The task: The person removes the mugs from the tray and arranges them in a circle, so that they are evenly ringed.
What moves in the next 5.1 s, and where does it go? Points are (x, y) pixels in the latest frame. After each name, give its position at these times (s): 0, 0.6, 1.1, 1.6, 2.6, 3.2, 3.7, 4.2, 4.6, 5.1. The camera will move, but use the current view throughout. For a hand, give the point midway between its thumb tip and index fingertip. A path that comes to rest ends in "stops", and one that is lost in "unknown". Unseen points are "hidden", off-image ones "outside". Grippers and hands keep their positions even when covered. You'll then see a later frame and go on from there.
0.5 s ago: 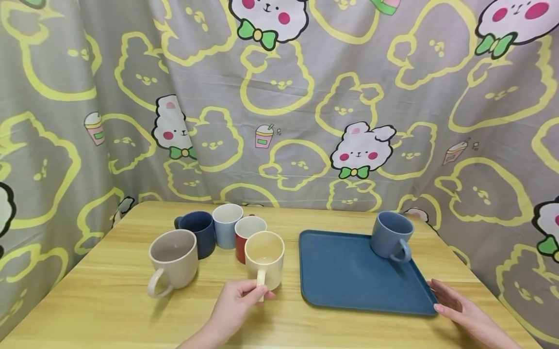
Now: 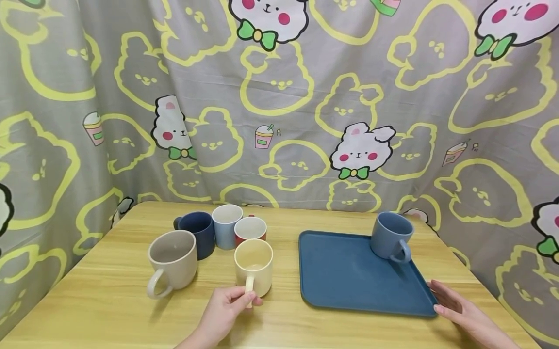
large slate blue mug: (392, 236) (392, 236) (392, 236) (392, 236) (392, 236) (392, 236) (392, 236) (396, 240) (399, 245) (399, 239)
left hand: (257, 299) (251, 298) (240, 279) (289, 271) (400, 255) (401, 258) (413, 263) (408, 264) (408, 263) (409, 259)

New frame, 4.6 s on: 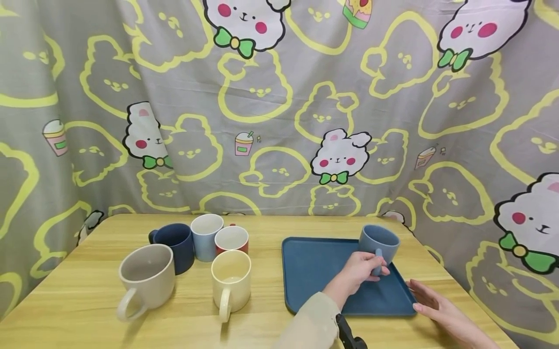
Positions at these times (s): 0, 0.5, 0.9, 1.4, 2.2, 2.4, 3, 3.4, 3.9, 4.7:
large slate blue mug: (378, 246) (379, 241) (367, 228) (338, 214) (231, 211) (213, 219) (180, 260) (181, 286) (185, 291) (183, 292)
left hand: (388, 264) (389, 260) (376, 252) (340, 245) (223, 253) (202, 263) (158, 306) (159, 328) (165, 330) (171, 331)

